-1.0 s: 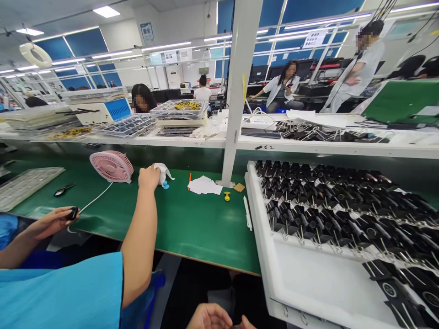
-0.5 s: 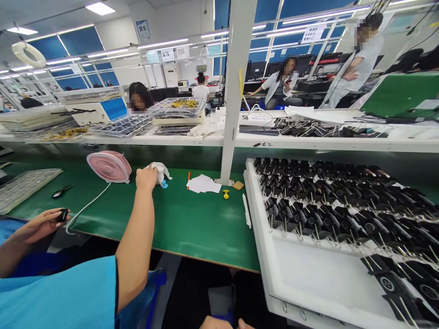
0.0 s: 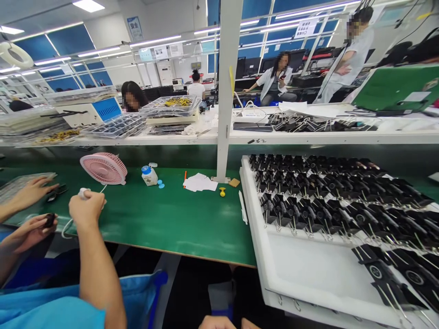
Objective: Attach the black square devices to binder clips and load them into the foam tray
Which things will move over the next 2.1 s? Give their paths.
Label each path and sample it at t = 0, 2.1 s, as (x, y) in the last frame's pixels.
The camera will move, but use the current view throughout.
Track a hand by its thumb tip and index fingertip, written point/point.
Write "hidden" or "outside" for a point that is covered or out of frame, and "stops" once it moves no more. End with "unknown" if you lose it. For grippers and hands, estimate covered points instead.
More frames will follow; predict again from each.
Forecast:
left hand: (205, 278)/(199, 279) (121, 252)/(134, 244)

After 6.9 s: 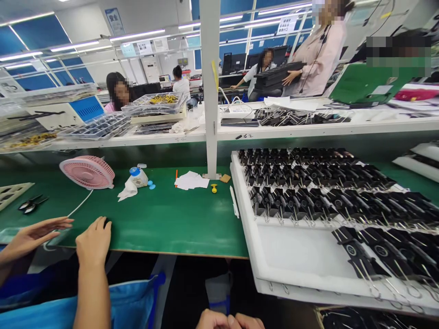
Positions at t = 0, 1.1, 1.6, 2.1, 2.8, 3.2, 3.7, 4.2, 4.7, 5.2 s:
black square device: hidden (175, 199) (175, 201) (220, 310) outside outside (230, 324) (228, 319) (230, 319) outside

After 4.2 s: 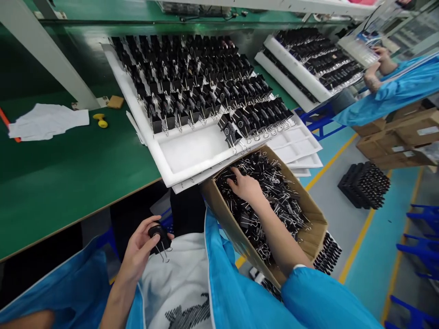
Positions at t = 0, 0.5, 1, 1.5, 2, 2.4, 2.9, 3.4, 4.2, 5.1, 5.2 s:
black square device: (156, 232) (159, 229) (171, 240) (164, 237) (159, 245) (162, 244) (167, 246) (161, 242) (164, 239) (233, 139) (226, 139)
black binder clip: (163, 244) (156, 243) (165, 243) (160, 245) (152, 253) (155, 250) (159, 249) (153, 246) (157, 246) (239, 148) (234, 147)
black binder clip: hidden (240, 181) (180, 219) (168, 216) (172, 219) (174, 224) (182, 228) (180, 229) (176, 234) (224, 132) (219, 131)
left hand: (158, 231)/(159, 216) (161, 231)/(159, 218) (175, 245)/(175, 230) (170, 236)/(172, 225) (166, 245)/(168, 234) (171, 244)/(173, 233) (172, 248)/(173, 235) (166, 244)/(167, 231) (168, 240)/(173, 229) (131, 245)/(140, 231) (128, 245)/(138, 232)
right hand: (230, 178)/(234, 169) (234, 181)/(234, 176) (191, 217)/(197, 214) (171, 208)/(166, 210) (169, 202)/(177, 216) (168, 201)/(174, 218) (170, 201)/(178, 225) (170, 202)/(178, 228) (167, 208)/(176, 225) (230, 147)/(234, 138) (226, 145)/(228, 136)

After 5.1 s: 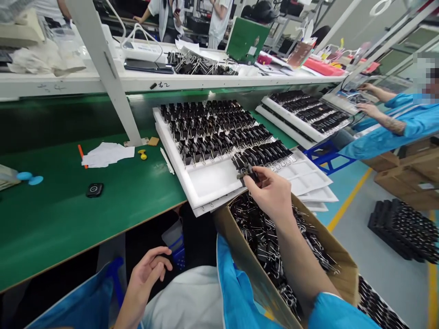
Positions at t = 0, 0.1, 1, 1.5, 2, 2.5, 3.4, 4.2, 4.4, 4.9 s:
black square device: (248, 171) (242, 171) (233, 165) stops
black square device: (95, 189) (95, 189) (95, 189) (95, 189) (97, 190) (153, 229) (173, 243) (163, 236) (166, 238) (167, 242)
black binder clip: (253, 177) (249, 177) (237, 172) stops
black binder clip: (241, 165) (236, 164) (230, 159) stops
black binder clip: hidden hidden hidden (251, 192) (229, 208) (190, 233) (184, 242) (164, 249) (166, 253) (166, 256)
left hand: (163, 257)/(167, 248) (161, 257)/(166, 248) (126, 231)/(120, 226) (103, 190)/(87, 188) (108, 189)/(97, 184) (157, 229)/(150, 219) (176, 240)/(173, 235) (166, 236)/(161, 227) (169, 239)/(164, 230) (172, 242)/(167, 235)
right hand: (246, 176)/(249, 170) (243, 175)/(243, 168) (281, 176)/(273, 183) (251, 193)/(255, 194) unknown

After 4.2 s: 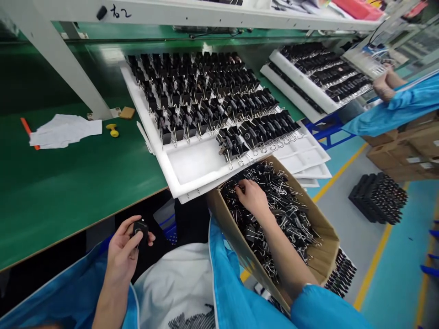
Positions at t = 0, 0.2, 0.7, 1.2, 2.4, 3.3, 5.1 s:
black square device: (140, 228) (143, 231) (144, 235) (175, 246) (168, 247) (171, 255) (212, 151)
black binder clip: (142, 242) (144, 246) (144, 250) (165, 251) (159, 252) (158, 260) (216, 161)
black binder clip: hidden hidden (252, 180) (184, 233) (185, 235) (182, 252) (209, 142)
left hand: (143, 229)/(139, 217) (146, 232)/(143, 221) (150, 236)/(147, 225) (181, 250)/(179, 238) (172, 249)/(172, 235) (172, 260)/(173, 238) (52, 205)/(23, 195)
right hand: (237, 187)/(237, 186) (231, 183)/(237, 183) (247, 180)/(248, 178) (185, 220)/(187, 223) (183, 208)/(190, 225) (175, 259)/(174, 253) (240, 181)/(241, 177)

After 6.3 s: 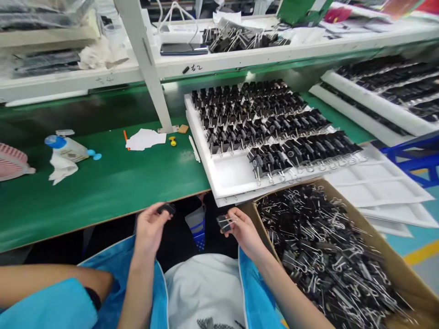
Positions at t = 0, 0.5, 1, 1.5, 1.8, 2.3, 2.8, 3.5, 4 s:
black square device: (167, 209) (197, 231) (198, 241) (200, 234) (202, 235) (195, 230) (191, 229) (205, 242) (205, 240)
black binder clip: (224, 223) (209, 226) (210, 229) (215, 233) (213, 234) (203, 241) (193, 245) (202, 251) (198, 247)
black binder clip: hidden hidden hidden hidden hidden hidden hidden (222, 231) (211, 230)
left hand: (169, 211)/(165, 204) (203, 234)/(203, 229) (208, 241)/(209, 235) (204, 236)/(204, 230) (207, 237)/(206, 231) (196, 231)/(190, 221) (193, 229)/(190, 226) (210, 241)/(209, 233) (210, 243)/(209, 236)
right hand: (229, 212)/(229, 217) (211, 213)/(209, 222) (216, 207)/(212, 224) (221, 204)/(222, 224) (219, 206)/(220, 226) (219, 219)/(223, 237) (274, 207)/(272, 205) (228, 231)/(231, 241) (210, 217)/(212, 234)

